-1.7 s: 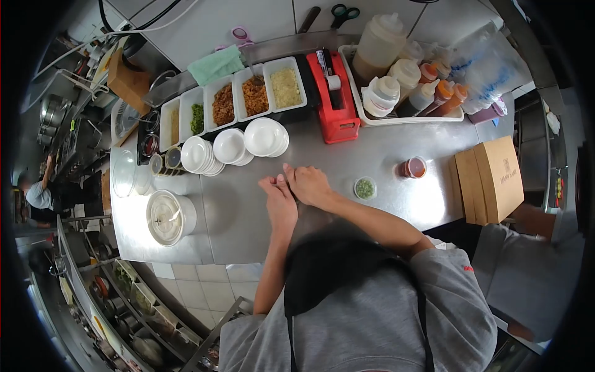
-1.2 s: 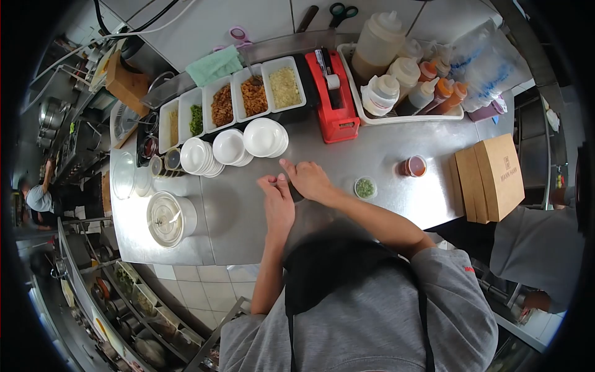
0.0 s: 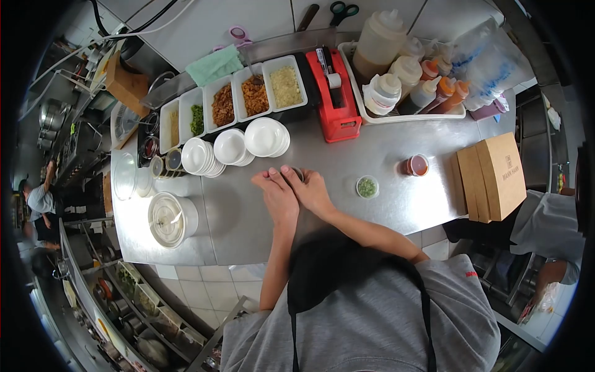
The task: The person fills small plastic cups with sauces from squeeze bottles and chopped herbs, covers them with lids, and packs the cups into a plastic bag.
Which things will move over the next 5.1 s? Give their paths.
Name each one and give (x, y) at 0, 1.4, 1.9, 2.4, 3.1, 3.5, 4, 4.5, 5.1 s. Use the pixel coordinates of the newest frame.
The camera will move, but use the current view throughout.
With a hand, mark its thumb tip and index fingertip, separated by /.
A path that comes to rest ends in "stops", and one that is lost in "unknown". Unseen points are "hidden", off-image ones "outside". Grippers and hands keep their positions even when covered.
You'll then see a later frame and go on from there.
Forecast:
small plastic cup of chopped green herbs: (367, 188) (347, 188) (341, 195) (364, 194) (362, 191) (362, 191) (358, 191) (353, 192) (354, 209)
small plastic cup of dark sauce: (289, 182) (334, 196) hidden hidden hidden hidden hidden hidden hidden
clear plastic bag: hidden hidden hidden hidden hidden hidden (395, 168) (293, 191) (312, 187)
left hand: (273, 167)/(268, 172) (325, 180)/(329, 182) (333, 179)/(329, 179) (360, 179)/(351, 179) (355, 184)/(346, 175) (339, 188)/(337, 178) (302, 186)/(327, 184) (268, 216)/(272, 200) (301, 215)/(298, 190)
right hand: (286, 168)/(292, 185) (357, 178)/(357, 176) (342, 170)/(341, 178) (504, 103)/(499, 100) (526, 69)/(527, 70) (535, 81)/(536, 72) (428, 143)/(416, 137) (350, 174)/(356, 164) (347, 210)/(360, 193)

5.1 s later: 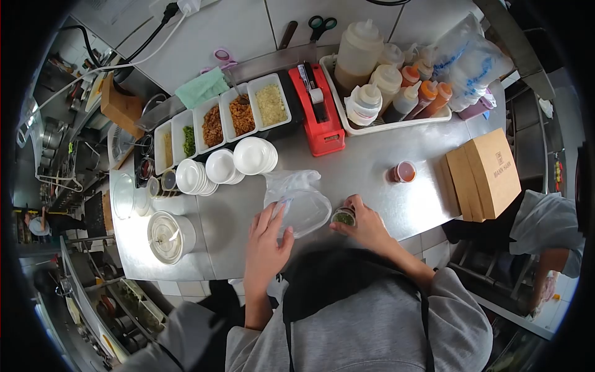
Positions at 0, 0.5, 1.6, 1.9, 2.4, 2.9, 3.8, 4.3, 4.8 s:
small plastic cup of chopped green herbs: (343, 219) (349, 221) (322, 202) (343, 203) (331, 204) (325, 194) hidden hidden hidden
small plastic cup of red sauce: (403, 172) (403, 172) (403, 172) (403, 172) (403, 172) (403, 172) (398, 178) (364, 191) (361, 187)
clear plastic bag: (297, 202) (331, 200) (324, 197) (347, 197) (350, 209) (345, 195) (351, 191) (346, 182) (351, 168)
left hand: (289, 229)/(284, 205) (335, 219)/(333, 216) (353, 237)/(374, 218) (302, 194)/(308, 177) (327, 205)/(324, 193) (338, 207)/(342, 202) (337, 197)/(336, 189) (355, 225)/(361, 193) (355, 200)/(361, 175)
right hand: (335, 221)/(348, 204) (347, 211)/(342, 204) (345, 189)/(327, 178) (351, 197)/(339, 190) (336, 206)/(333, 191) (330, 193)/(331, 187) (395, 174)/(405, 170) (365, 196)/(374, 178) (357, 189)/(364, 163)

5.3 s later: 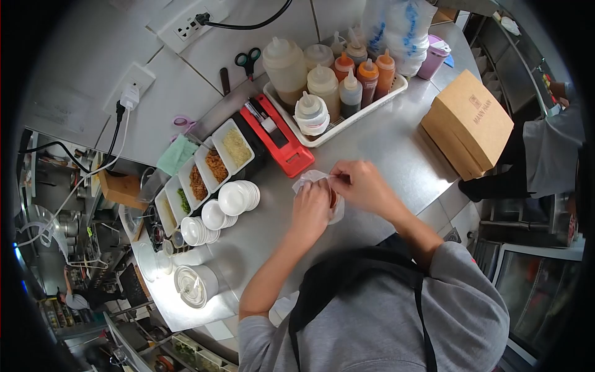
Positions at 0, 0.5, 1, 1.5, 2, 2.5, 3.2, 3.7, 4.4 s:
small plastic cup of red sauce: (332, 198) (326, 187) (319, 174) hidden hidden hidden hidden hidden hidden
clear plastic bag: (323, 191) (328, 177) (315, 176) (302, 175) (293, 177) (295, 180) (332, 194) (334, 203) (337, 211)
left hand: (327, 205)/(324, 189) (344, 198)/(341, 191) (313, 207)/(304, 193) (301, 195)/(292, 187) (305, 195)/(299, 185) (303, 196)/(299, 186) (324, 191)/(317, 182) (330, 202)/(325, 190) (336, 215)/(336, 202)
right hand: (334, 181)/(335, 178) (329, 197)/(332, 198) (342, 158)/(342, 161) (319, 178)/(315, 159) (311, 189)/(309, 166) (306, 196)/(304, 176) (295, 186)/(304, 183) (346, 204)/(341, 192) (356, 205)/(342, 194)

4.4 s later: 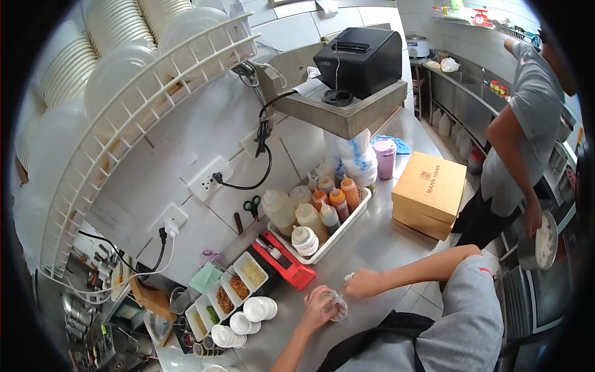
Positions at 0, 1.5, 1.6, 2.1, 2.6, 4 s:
clear plastic bag: (337, 304) (324, 309) (325, 309) (321, 306) (320, 299) (349, 280)
left hand: (337, 307)/(335, 298) (322, 302)/(320, 297) (321, 302)/(320, 296) (318, 306)/(319, 303) (320, 302)/(317, 300) (345, 287)/(340, 283)
right hand: (352, 296)/(339, 292) (327, 303)/(323, 297) (329, 304)/(322, 297) (332, 310)/(323, 306) (325, 303)/(323, 300) (346, 262)/(345, 260)

